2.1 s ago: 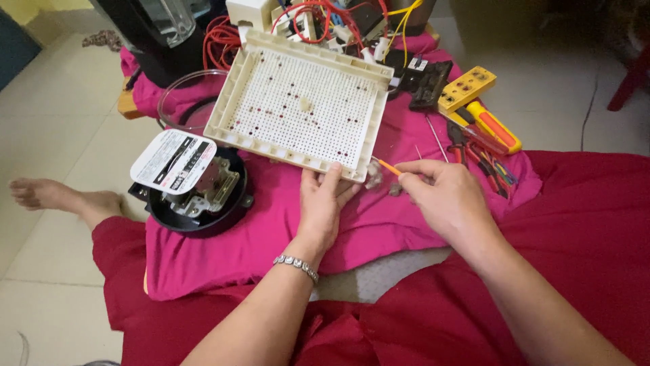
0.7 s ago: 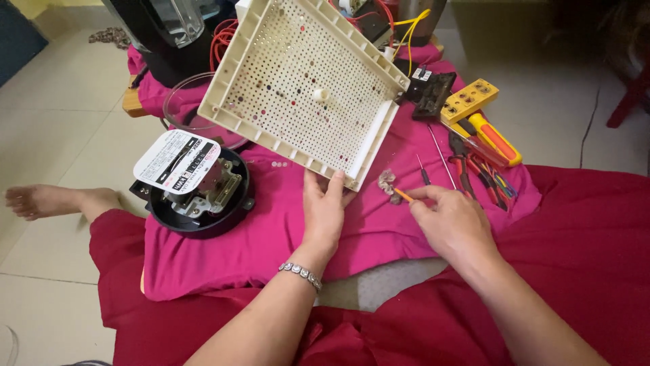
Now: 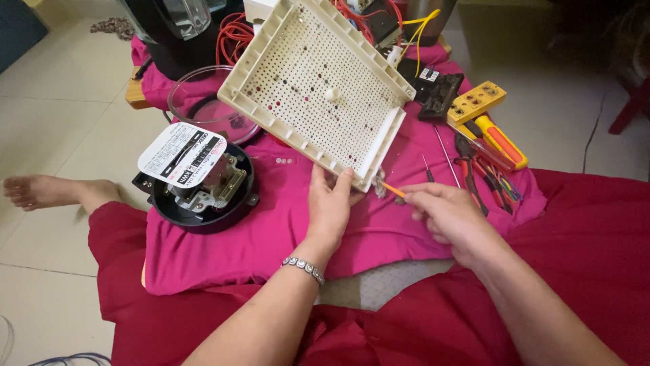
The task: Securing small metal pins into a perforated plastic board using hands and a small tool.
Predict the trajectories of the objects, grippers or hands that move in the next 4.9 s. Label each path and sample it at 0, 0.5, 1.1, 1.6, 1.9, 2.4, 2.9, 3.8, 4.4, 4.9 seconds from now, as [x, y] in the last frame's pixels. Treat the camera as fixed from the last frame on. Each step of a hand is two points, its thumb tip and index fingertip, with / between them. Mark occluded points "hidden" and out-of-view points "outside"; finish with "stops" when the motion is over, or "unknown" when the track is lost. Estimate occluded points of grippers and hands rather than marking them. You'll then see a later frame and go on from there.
white perforated plastic board: [317, 89] [321, 92] [330, 90] [324, 92] [326, 95] [319, 100] [329, 94] [324, 98] [319, 100] [326, 100]
small orange screwdriver: [397, 192] [390, 183] [384, 195] [381, 193] [391, 189] [398, 184] [386, 194] [385, 193] [391, 185] [392, 183]
left hand: [348, 171]/[323, 154] [350, 172]/[328, 156] [350, 175]/[333, 158] [347, 173]/[327, 157] [352, 176]/[332, 159] [347, 174]/[330, 161] [350, 175]/[333, 160] stops
right hand: [409, 198]/[405, 191] [398, 193]/[390, 185] [390, 206]/[384, 203] [389, 201]/[382, 198] [395, 196]/[388, 191] [411, 197]/[403, 190] [397, 205]/[391, 199] [394, 204]/[388, 196] [397, 195]/[390, 187] [405, 192]/[397, 186]

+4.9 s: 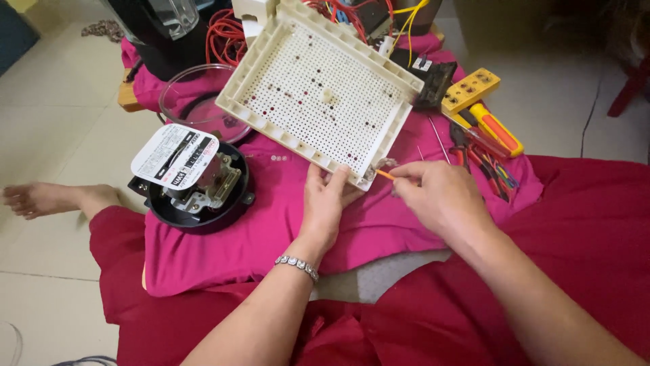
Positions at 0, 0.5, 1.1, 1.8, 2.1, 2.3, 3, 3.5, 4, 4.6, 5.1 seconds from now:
white perforated plastic board: [320, 95] [332, 93] [362, 104] [329, 99] [327, 92] [338, 92] [364, 88] [340, 89] [350, 95] [316, 100] [322, 91]
small orange screwdriver: [388, 176] [386, 182] [367, 200] [354, 191] [349, 194] [357, 192] [359, 196] [350, 196] [357, 201] [363, 194] [347, 173]
left hand: [342, 169]/[332, 157] [345, 169]/[336, 157] [340, 164]/[325, 150] [300, 151]/[309, 151] [307, 153]/[311, 150] [309, 152]/[313, 149] [333, 152]/[337, 153] [313, 154]/[322, 152] [320, 159]/[328, 153] [292, 154]/[297, 152] [304, 153]/[312, 150]
right hand: [401, 185]/[393, 179] [400, 191]/[393, 185] [382, 212]/[371, 203] [368, 204]/[361, 192] [363, 207]/[356, 197] [368, 202]/[361, 196] [370, 204]/[363, 203] [361, 206]/[353, 199] [371, 210]/[365, 203] [383, 206]/[373, 199] [335, 193]/[339, 183]

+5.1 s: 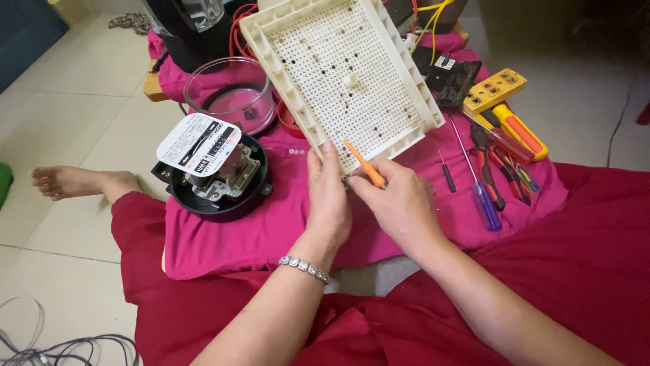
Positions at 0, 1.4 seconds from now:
white perforated plastic board: [342, 81] [341, 66]
left hand: [323, 144]/[331, 142] [324, 135]/[329, 127]
right hand: [353, 185]/[357, 176] [370, 174]/[372, 159]

